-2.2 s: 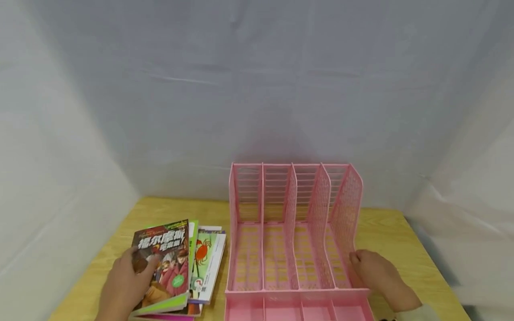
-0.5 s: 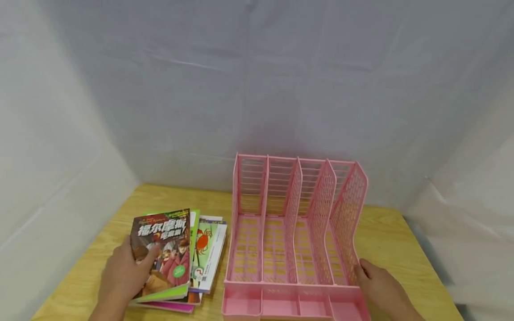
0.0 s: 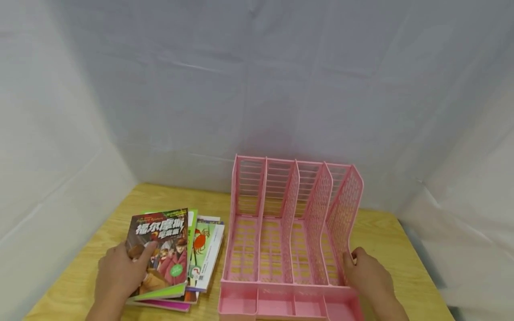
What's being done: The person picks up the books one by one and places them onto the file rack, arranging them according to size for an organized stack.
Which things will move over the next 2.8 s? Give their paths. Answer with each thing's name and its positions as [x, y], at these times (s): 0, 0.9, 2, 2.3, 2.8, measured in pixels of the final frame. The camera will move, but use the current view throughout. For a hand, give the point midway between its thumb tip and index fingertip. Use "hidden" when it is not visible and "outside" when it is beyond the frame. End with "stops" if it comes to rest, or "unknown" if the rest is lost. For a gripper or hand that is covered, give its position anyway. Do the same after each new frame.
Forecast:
dark brown illustrated book: [158, 252] [150, 235] [151, 214] [174, 200] [186, 201]
left hand: [145, 245] [119, 228] [140, 209] [168, 196] [187, 206]

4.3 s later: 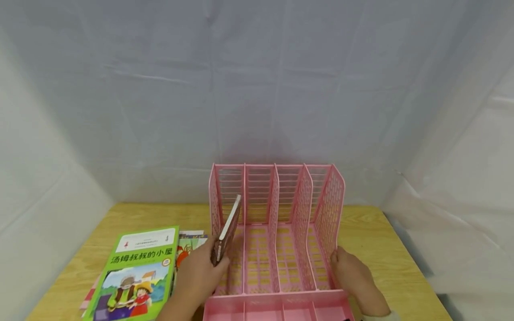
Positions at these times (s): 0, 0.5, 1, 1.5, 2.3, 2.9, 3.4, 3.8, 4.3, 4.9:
dark brown illustrated book: [226, 234] [216, 228] [219, 226] [222, 219] stops
left hand: [219, 244] [211, 243] [208, 232] [216, 246] [213, 252] [213, 249] [214, 248] [215, 244] [212, 243] [122, 245]
right hand: [323, 252] [323, 251] [322, 244] [322, 239] [321, 237] stops

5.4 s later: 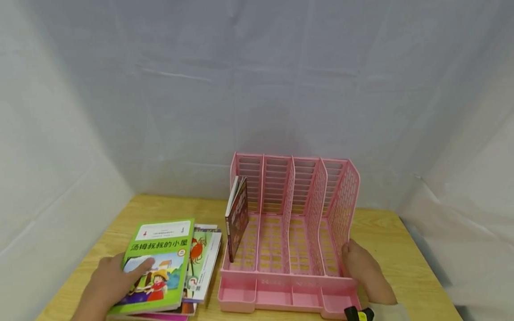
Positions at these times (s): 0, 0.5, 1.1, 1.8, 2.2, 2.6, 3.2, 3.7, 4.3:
green illustrated book: [155, 266] [149, 260] [175, 227] [158, 214] [158, 214] [160, 214] [162, 213] stops
left hand: [136, 254] [126, 247] [158, 229] [153, 222] [153, 222] [155, 223] [167, 217] stops

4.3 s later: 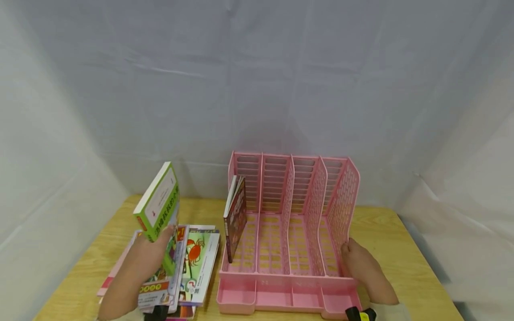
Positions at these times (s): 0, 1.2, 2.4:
green illustrated book: [162, 212] [163, 212] [142, 198]
left hand: [166, 219] [167, 218] [145, 205]

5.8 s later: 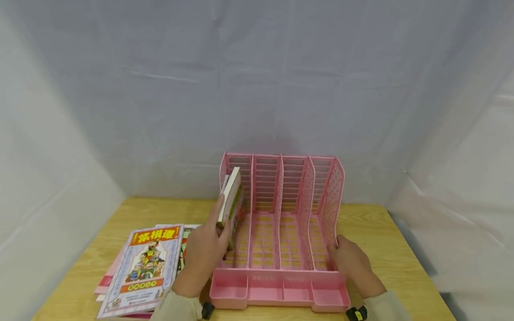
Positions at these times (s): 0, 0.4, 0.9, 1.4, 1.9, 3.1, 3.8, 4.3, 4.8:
dark brown illustrated book: [223, 201] [221, 207] [219, 215] [215, 215] [220, 214] stops
left hand: [221, 207] [224, 207] [223, 209] [217, 204] [213, 203] [215, 249] [194, 238] [133, 250] [137, 255]

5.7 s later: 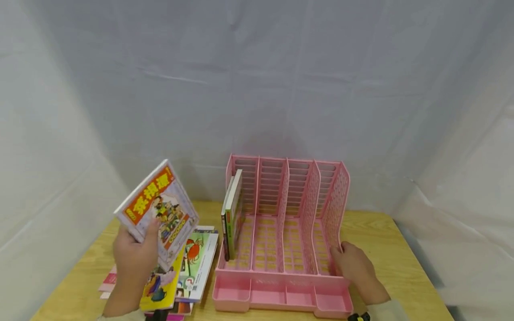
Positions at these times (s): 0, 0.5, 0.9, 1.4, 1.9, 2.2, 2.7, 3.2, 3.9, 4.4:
lavender book with red and yellow title: [159, 214] [173, 224] stops
left hand: [153, 212] [170, 226] stops

